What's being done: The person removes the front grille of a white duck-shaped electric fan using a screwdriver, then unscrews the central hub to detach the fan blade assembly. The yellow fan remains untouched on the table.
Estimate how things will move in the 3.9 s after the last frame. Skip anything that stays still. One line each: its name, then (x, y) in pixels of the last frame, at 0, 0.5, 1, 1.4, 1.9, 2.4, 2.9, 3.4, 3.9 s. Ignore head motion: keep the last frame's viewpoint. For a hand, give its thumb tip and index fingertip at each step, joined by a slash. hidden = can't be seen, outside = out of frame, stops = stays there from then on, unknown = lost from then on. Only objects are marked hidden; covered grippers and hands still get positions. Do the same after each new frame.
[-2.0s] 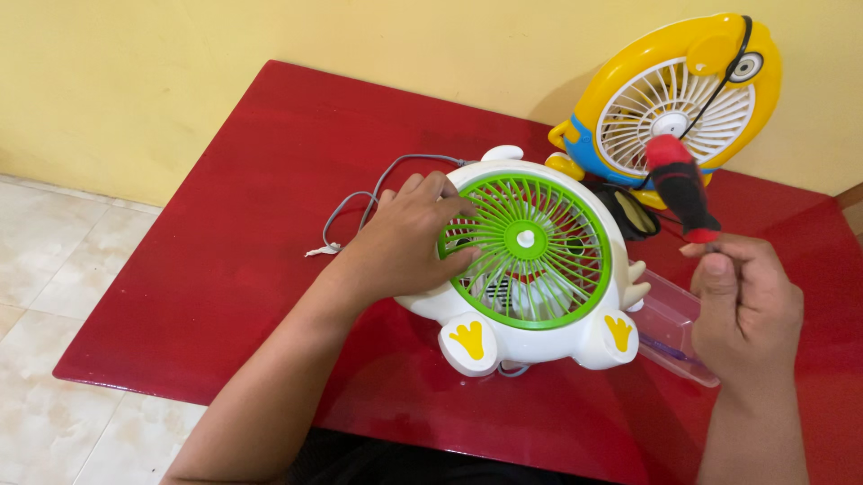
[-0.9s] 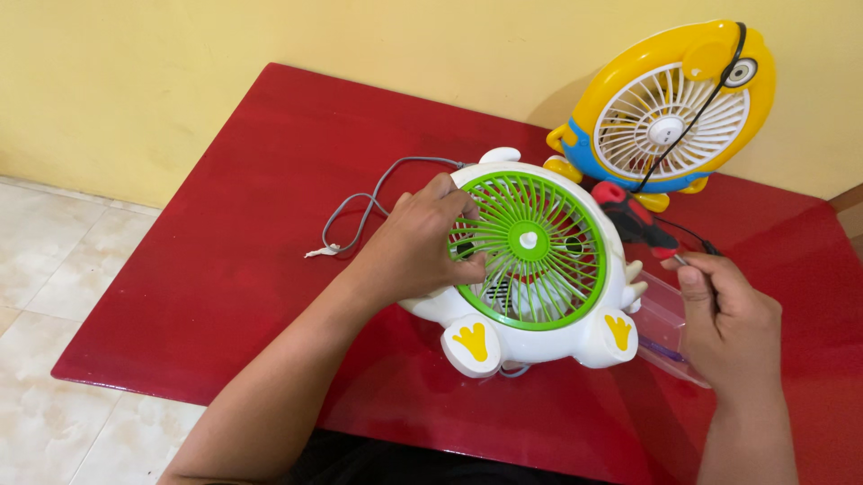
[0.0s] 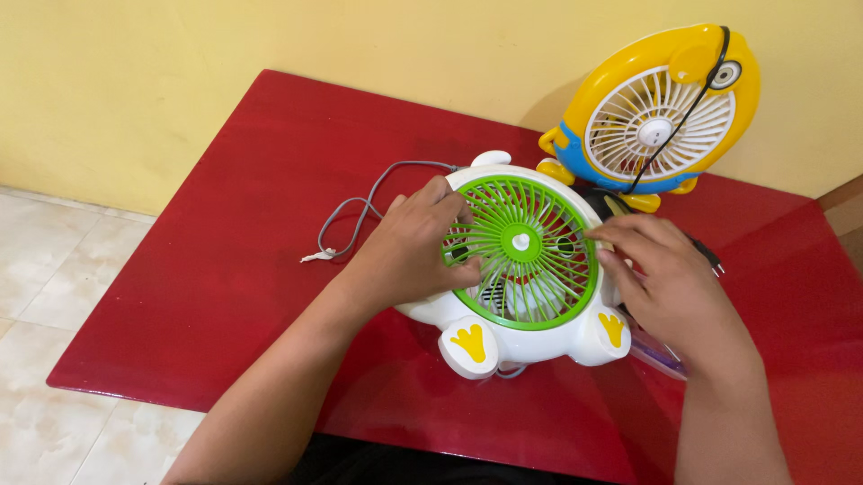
red and black screwdriver: (655, 290) (640, 309) (640, 309) (640, 309) (640, 309) (640, 309) (648, 311) (685, 268) (569, 234)
left hand: (475, 266)/(463, 225) (495, 275)/(518, 220) (498, 281)/(518, 233) (498, 276)/(516, 232) (499, 279)/(525, 229) (497, 275)/(493, 206) (474, 272)/(472, 221) (475, 275)/(478, 215) (467, 265)/(465, 208)
right hand: (605, 258)/(598, 236) (572, 245)/(557, 217) (572, 266)/(562, 238) (567, 262)/(568, 239) (566, 271)/(569, 248) (633, 273)/(629, 244) (640, 326)/(652, 309) (688, 292)/(705, 269) (589, 258)/(587, 234)

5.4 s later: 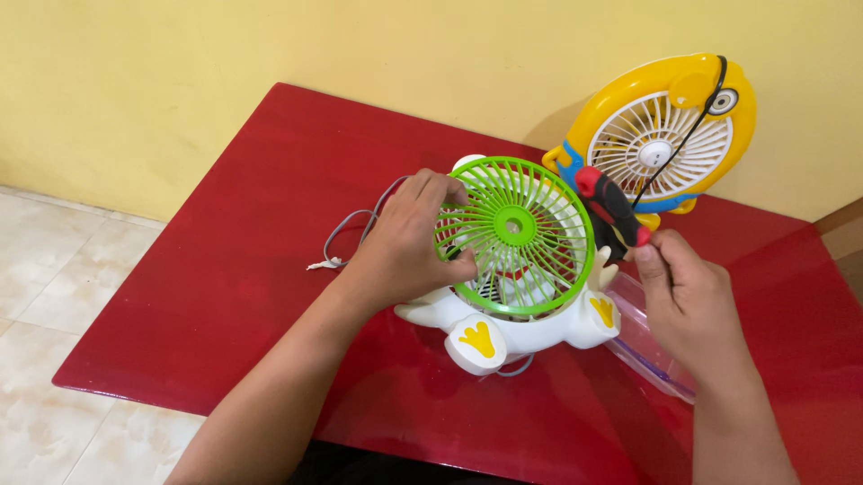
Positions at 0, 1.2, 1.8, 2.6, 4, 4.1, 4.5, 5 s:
red and black screwdriver: (630, 226) hidden (645, 313) (645, 313) (640, 301) (654, 293) (708, 199) (616, 166)
round green fan grille: (512, 233) (534, 251) (662, 224) (715, 250) (671, 263) stops
white duck-shaped fan: (510, 267) (508, 268) (498, 252) (507, 247) stops
left hand: (467, 250)/(458, 196) (477, 263)/(464, 210) (489, 293)/(499, 220) (486, 274)/(504, 195) (462, 240)/(472, 218) (476, 255)/(485, 224) (460, 274)/(512, 238) (461, 268)/(515, 232)
right hand: (635, 245)/(634, 247) (570, 340)/(574, 266) (729, 276)/(722, 241) (727, 262)/(753, 263) (629, 318)/(652, 300) (637, 308)/(664, 284) (709, 224)/(765, 168) (591, 181)/(659, 132)

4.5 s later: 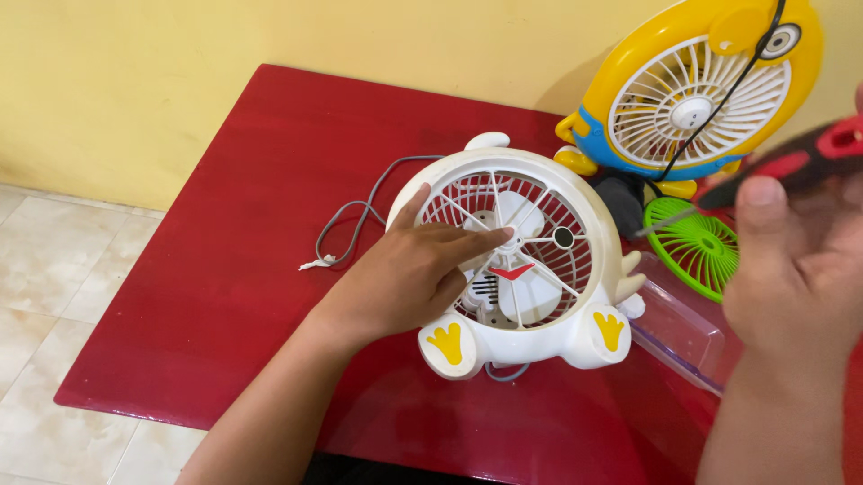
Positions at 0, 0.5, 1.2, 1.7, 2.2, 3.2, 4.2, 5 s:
red and black screwdriver: (748, 183) (614, 151) (572, 171) (557, 174) (547, 179) (541, 181) (573, 190) (607, 192)
white duck-shaped fan: (508, 253) (512, 250) (510, 250) (507, 249) (508, 251) (509, 250) (515, 272) (521, 271)
left hand: (457, 276)/(513, 233) (458, 269)/(516, 226) (456, 268)/(509, 226) (456, 269)/(509, 226) (455, 267)/(507, 230) (462, 277)/(509, 230) (463, 294)/(514, 246) (475, 285)/(521, 245)
right hand: (755, 205)/(832, 130) (600, 163)/(686, 96) (559, 172)/(625, 106) (546, 185)/(597, 113) (569, 175)/(598, 100) (567, 177)/(570, 110) (532, 205)/(546, 143) (579, 173)/(595, 122)

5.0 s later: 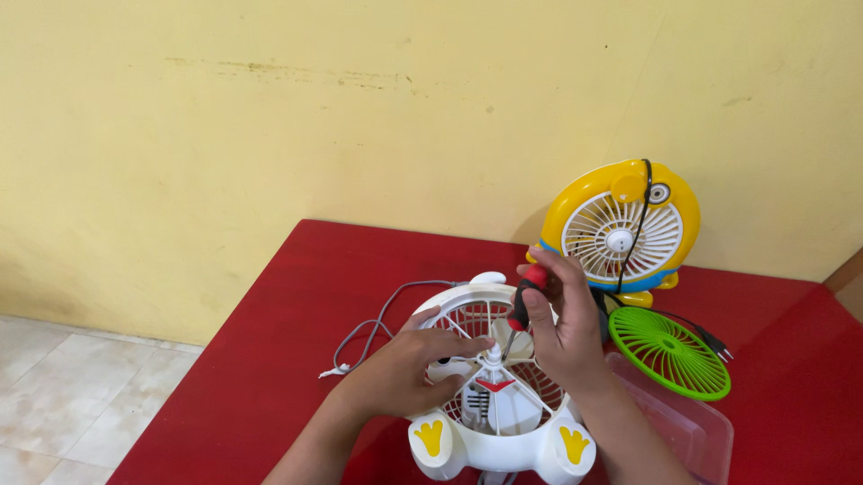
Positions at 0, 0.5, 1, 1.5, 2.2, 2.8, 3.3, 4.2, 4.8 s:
red and black screwdriver: (522, 309) (523, 312) (517, 307) (518, 305) (522, 310) (527, 319) stops
right hand: (526, 292)/(532, 255) (513, 301)/(535, 263) (528, 294)/(527, 259) (515, 298)/(528, 257) (520, 299)/(534, 263) (547, 308)/(541, 276) (567, 301)/(558, 274) (554, 298)/(558, 280) (559, 300)/(558, 276)

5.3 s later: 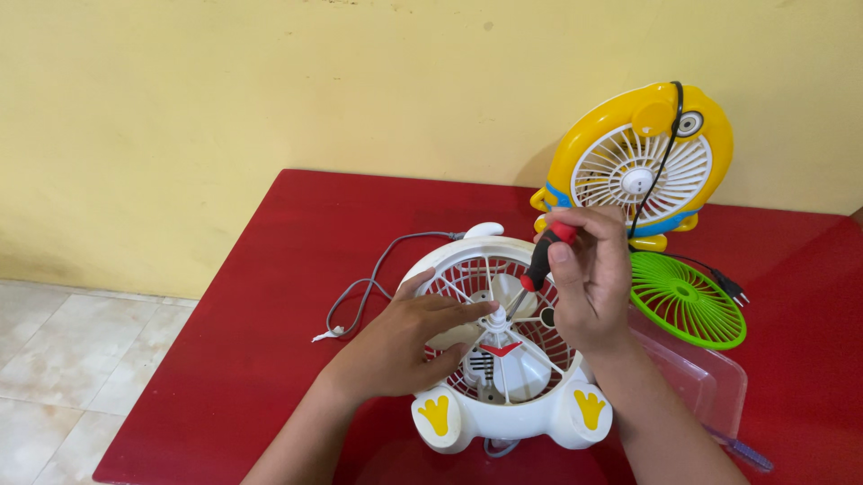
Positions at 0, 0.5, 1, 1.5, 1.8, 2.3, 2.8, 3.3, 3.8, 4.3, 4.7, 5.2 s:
red and black screwdriver: (538, 269) (536, 270) (533, 271) (525, 269) (526, 264) (524, 262) (525, 258) (525, 256) (524, 260) (525, 261) (526, 263) (533, 267)
right hand: (557, 248)/(559, 217) (559, 248)/(559, 214) (524, 257)/(551, 214) (527, 250)/(536, 211) (543, 245)/(538, 204) (523, 252)/(544, 202) (524, 248)/(543, 191) (536, 247)/(544, 192) (531, 254)/(539, 199) (534, 253)/(539, 202) (532, 260)/(540, 206) (556, 249)/(548, 209)

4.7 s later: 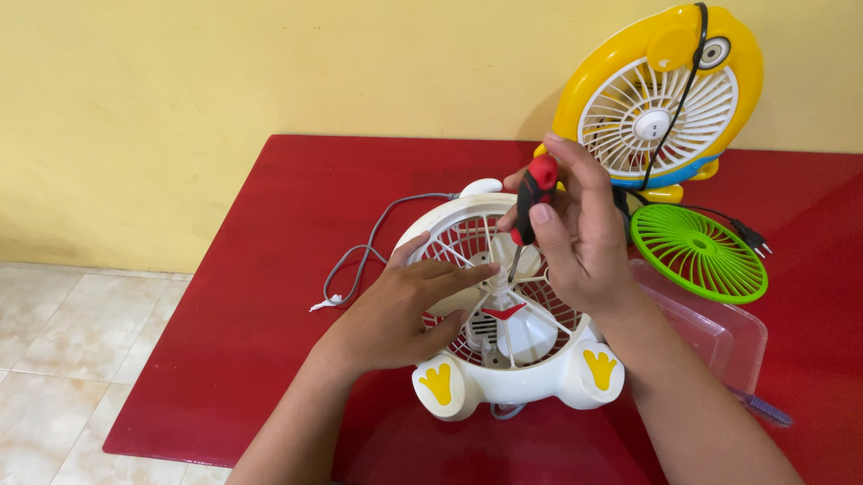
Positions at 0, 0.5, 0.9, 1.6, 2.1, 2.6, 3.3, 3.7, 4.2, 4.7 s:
red and black screwdriver: (527, 220) (535, 223) (529, 230) (553, 221) (546, 217) (521, 222) (510, 217) (511, 212) (517, 211) (524, 212)
left hand: (462, 320)/(496, 268) (462, 321)/(496, 271) (461, 321)/(495, 271) (460, 319)/(493, 271) (467, 320)/(495, 264) (498, 301)/(501, 276) stops
right hand: (534, 216)/(542, 156) (560, 203)/(552, 158) (567, 207)/(533, 174) (617, 173)/(568, 182) (600, 167)/(576, 164) (523, 191)/(515, 159) (525, 186)/(507, 155) (509, 195)/(514, 146) (521, 185)/(522, 140) (544, 178)/(538, 143)

